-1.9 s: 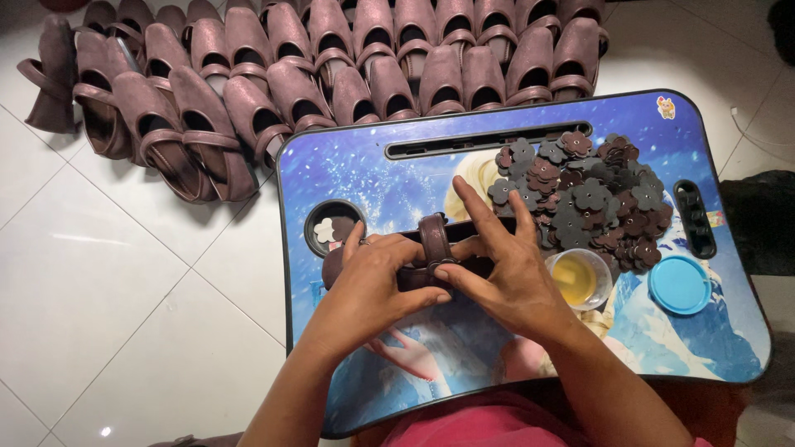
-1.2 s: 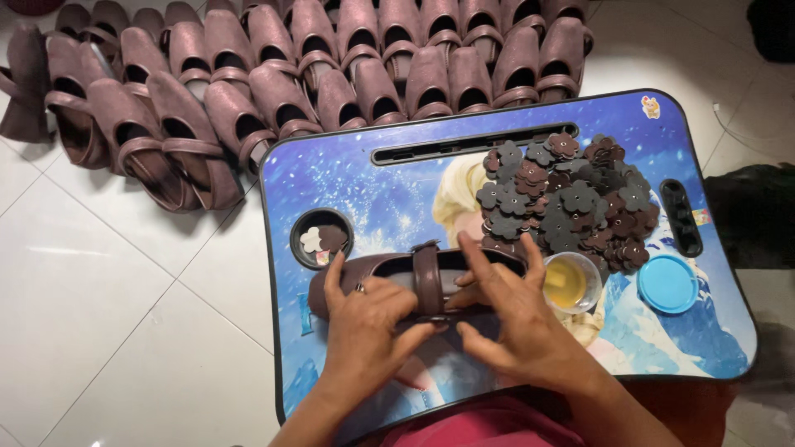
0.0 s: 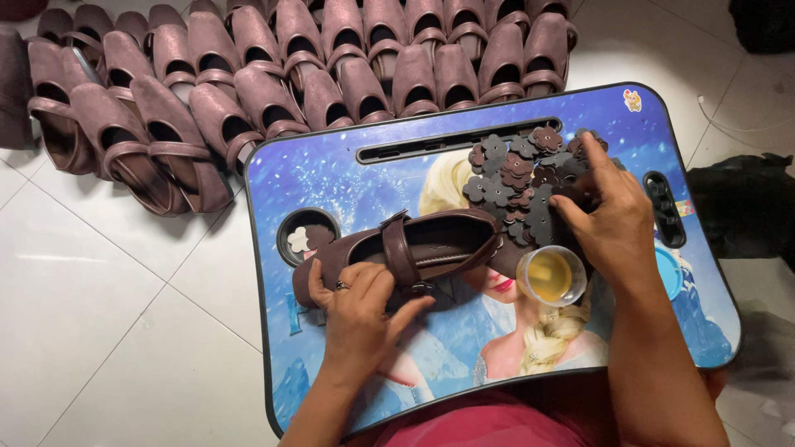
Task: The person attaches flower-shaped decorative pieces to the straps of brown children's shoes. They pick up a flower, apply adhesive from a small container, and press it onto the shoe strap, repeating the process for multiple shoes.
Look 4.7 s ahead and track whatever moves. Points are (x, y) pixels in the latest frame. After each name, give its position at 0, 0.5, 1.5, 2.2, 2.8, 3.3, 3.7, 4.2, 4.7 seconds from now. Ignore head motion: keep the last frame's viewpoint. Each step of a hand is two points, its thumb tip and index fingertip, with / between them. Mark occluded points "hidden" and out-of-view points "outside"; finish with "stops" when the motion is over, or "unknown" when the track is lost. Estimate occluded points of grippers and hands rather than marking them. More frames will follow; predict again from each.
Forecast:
brown flower piece with grey back: hidden (572, 233) (485, 305) (499, 307) (502, 316) stops
left hand: (421, 297)/(393, 292) (437, 301)/(372, 262) (482, 309)/(484, 294) (485, 313)/(483, 275) (484, 321)/(478, 281) stops
right hand: (554, 203)/(586, 133) (558, 238)/(593, 166) (539, 315)/(556, 278) (552, 340)/(552, 314) (537, 337)/(516, 312) (549, 345)/(531, 323) (556, 322)/(566, 302) (543, 341)/(565, 320) (535, 343)/(516, 313)

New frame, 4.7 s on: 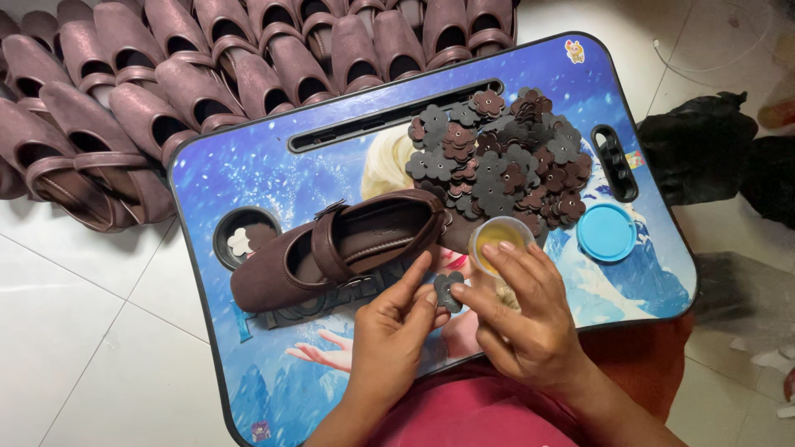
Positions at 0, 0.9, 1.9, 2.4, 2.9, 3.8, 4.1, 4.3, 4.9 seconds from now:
brown strap shoe with flowers: (338, 251) (338, 251) (328, 252) (330, 247) (329, 246) (337, 250) (336, 252) (342, 270) (343, 276)
brown flower piece with grey back: (450, 291) (378, 279) (341, 262) (341, 261) (342, 260) (339, 264) (337, 272) (344, 285) (336, 295)
left hand: (431, 296)/(426, 255) (316, 290)/(307, 267) (329, 264)/(305, 209) (330, 263)/(302, 212) (333, 262)/(305, 212) (342, 268)/(304, 209) (339, 274)/(304, 227) (344, 285)/(311, 244) (454, 267)/(457, 253)
right hand: (486, 316)/(460, 289) (407, 281)/(391, 225) (341, 257)/(309, 196) (346, 262)/(323, 191) (339, 254)/(329, 171) (455, 232)/(466, 138) (513, 188)/(522, 112) (494, 195)/(486, 115) (505, 243)/(543, 163)

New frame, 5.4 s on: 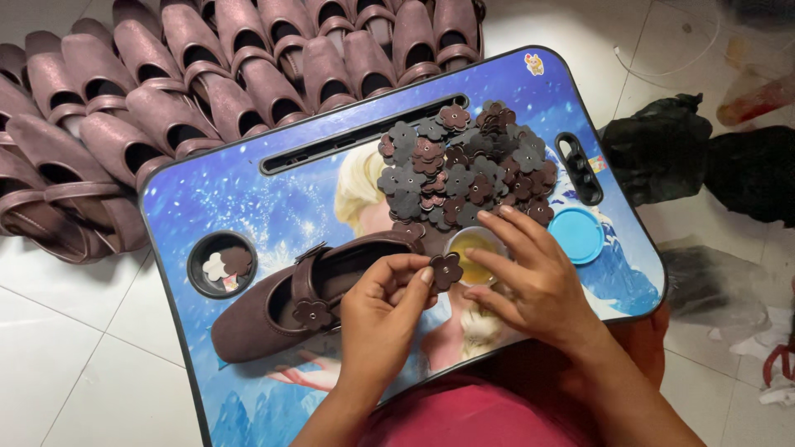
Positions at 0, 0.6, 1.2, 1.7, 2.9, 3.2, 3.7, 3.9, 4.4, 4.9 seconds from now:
brown strap shoe with flowers: (317, 294) (317, 294) (317, 294) (317, 294) (317, 294) (317, 294) (319, 289) (329, 301) (327, 315) (330, 317)
brown flower piece with grey back: (312, 315) (312, 315) (312, 315) (312, 315) (312, 315) (321, 309) (335, 301) (356, 330) (358, 349) (366, 352)
brown flower piece with grey back: (445, 269) (438, 273) (447, 289) (444, 294) (416, 306) (392, 329) (336, 274) (333, 283) (348, 324) (350, 337)
left hand: (424, 273)/(429, 263) (417, 282)/(412, 256) (431, 296)/(413, 248) (421, 298)/(399, 252) (391, 305)/(375, 258) (351, 324)/(346, 286) (271, 257)/(276, 230) (287, 286)/(287, 251) (324, 323)/(295, 271) (347, 342)/(298, 277)
right hand: (466, 293)/(472, 251) (472, 316)/(494, 282) (485, 312)/(465, 290) (471, 319)/(445, 298) (454, 289)/(449, 262) (412, 316)/(407, 257) (352, 264)/(330, 196) (346, 271)/(313, 201) (361, 314)/(322, 241) (362, 326)/(321, 251)

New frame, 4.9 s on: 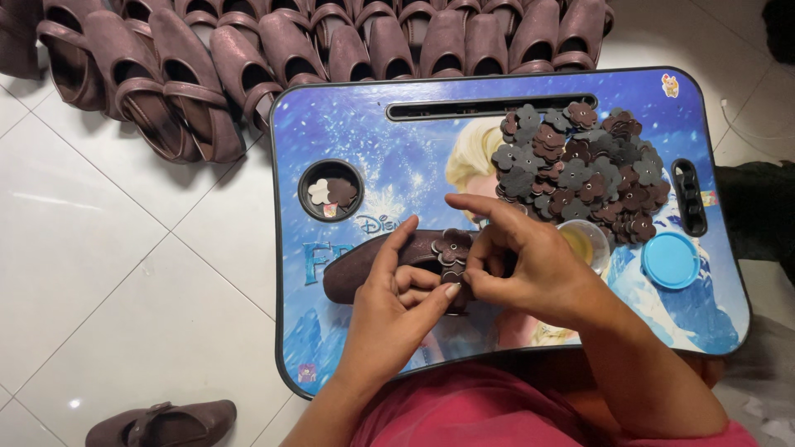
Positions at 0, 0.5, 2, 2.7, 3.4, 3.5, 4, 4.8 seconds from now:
brown strap shoe with flowers: (430, 267) (429, 266) (429, 266) (436, 266) (434, 258) (435, 257) (433, 242) (433, 244)
brown flower piece with grey back: (455, 309) (454, 309) (449, 310) (446, 304) (442, 298) (445, 294) (442, 275) hidden
brown flower piece with grey back: (455, 288) (455, 282) (451, 279) (449, 271) (447, 262) (447, 258) (435, 219) (438, 227)
left hand: (452, 292)/(410, 222) (448, 289)/(410, 222) (444, 277)/(417, 221) (450, 288)/(424, 240) (450, 260)/(426, 217) (454, 250)/(431, 211) (435, 250)/(397, 177) (442, 266)/(414, 184)
right hand: (472, 280)/(452, 201) (477, 276)/(469, 195) (464, 290)/(467, 218) (460, 278)/(447, 245) (489, 289)/(535, 217) (466, 302)/(518, 219) (450, 293)/(503, 178) (473, 261)/(514, 191)

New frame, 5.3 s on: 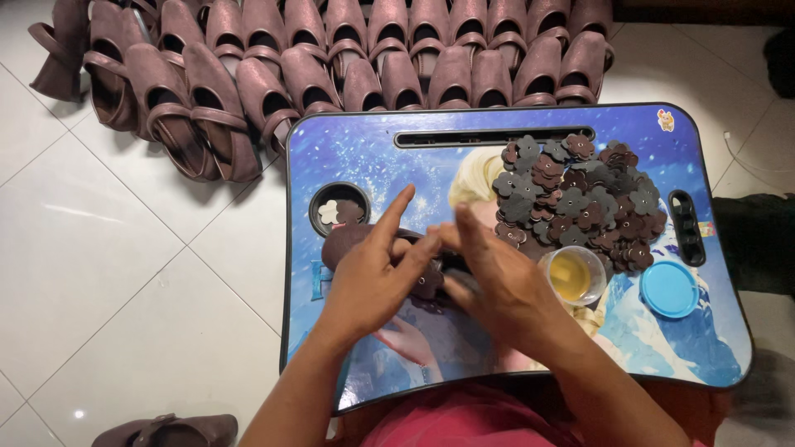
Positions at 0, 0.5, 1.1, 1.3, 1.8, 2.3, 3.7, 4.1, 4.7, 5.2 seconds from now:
brown strap shoe with flowers: (420, 263) (390, 241) (389, 243) (391, 242) (59, 300) (165, 378) hidden hidden hidden hidden
brown flower piece with grey back: hidden (372, 227) (375, 226) (379, 224) (53, 299) hidden hidden hidden hidden hidden
brown flower piece with grey back: (426, 281) (407, 222) (408, 221) (411, 221) (81, 266) hidden hidden hidden hidden hidden
plain brown strap shoe: (169, 113) (169, 113) (169, 113) (169, 113) (169, 113) (169, 113) (137, 143) (336, 122) (373, 172) (375, 179)
plain brown strap shoe: (221, 112) (221, 112) (221, 112) (221, 112) (221, 112) (221, 112) (186, 120) (421, 122) (439, 208) (402, 201)
left hand: (436, 248)/(405, 184) (364, 248)/(318, 212) (361, 284)/(345, 258) (385, 284)/(344, 241) (138, 330)/(95, 322) (188, 382)/(151, 419) (209, 199)/(179, 179) (350, 244)/(347, 214) (408, 285)/(390, 249) (403, 284)/(396, 271)
right hand: (447, 278)/(470, 209) (479, 322)/(543, 247) (409, 299)/(449, 205) (686, 296)/outside (597, 255)/(676, 242) (570, 263)/(649, 248) (603, 352)/(683, 352) (655, 401)/(745, 384) (614, 405)/(746, 404) (710, 337)/outside

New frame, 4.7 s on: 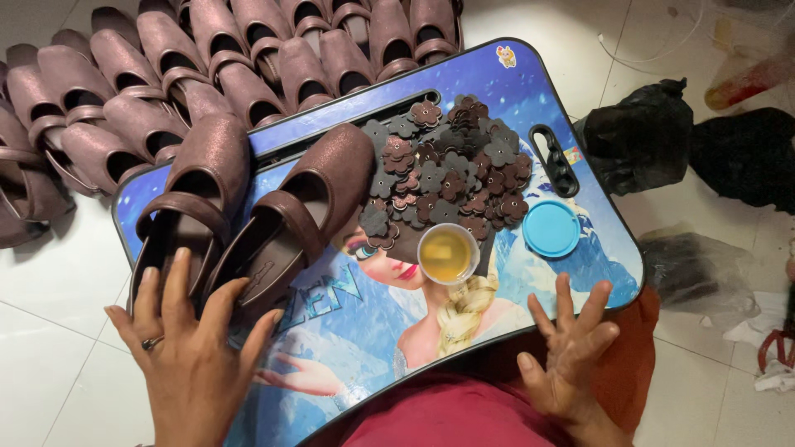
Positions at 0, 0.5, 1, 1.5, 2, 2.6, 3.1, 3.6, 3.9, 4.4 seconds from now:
plain brown strap shoe: (292, 223) (250, 230) (270, 241) stops
brown flower piece with grey back: hidden (514, 209) (506, 208) (493, 266) (394, 289) (384, 284) (390, 281) (419, 295) (423, 296) (414, 302)
left hand: (273, 319)/(238, 291) (277, 316)/(259, 309) (363, 311)/(352, 291) (425, 270)/(414, 249) (380, 295)/(387, 285) (371, 290)/(359, 257) (373, 290)/(361, 259) (397, 309)/(388, 264) (399, 311)/(385, 260) (391, 310)/(377, 257)
right hand: (523, 355)/(613, 326) (583, 263)/(688, 228) (516, 213)/(570, 137) (516, 260)/(581, 176) (437, 296)/(445, 248) (439, 315)/(459, 278) (452, 346)/(473, 319) (460, 323)/(438, 304) (441, 322)/(417, 302) (444, 325)/(419, 302)

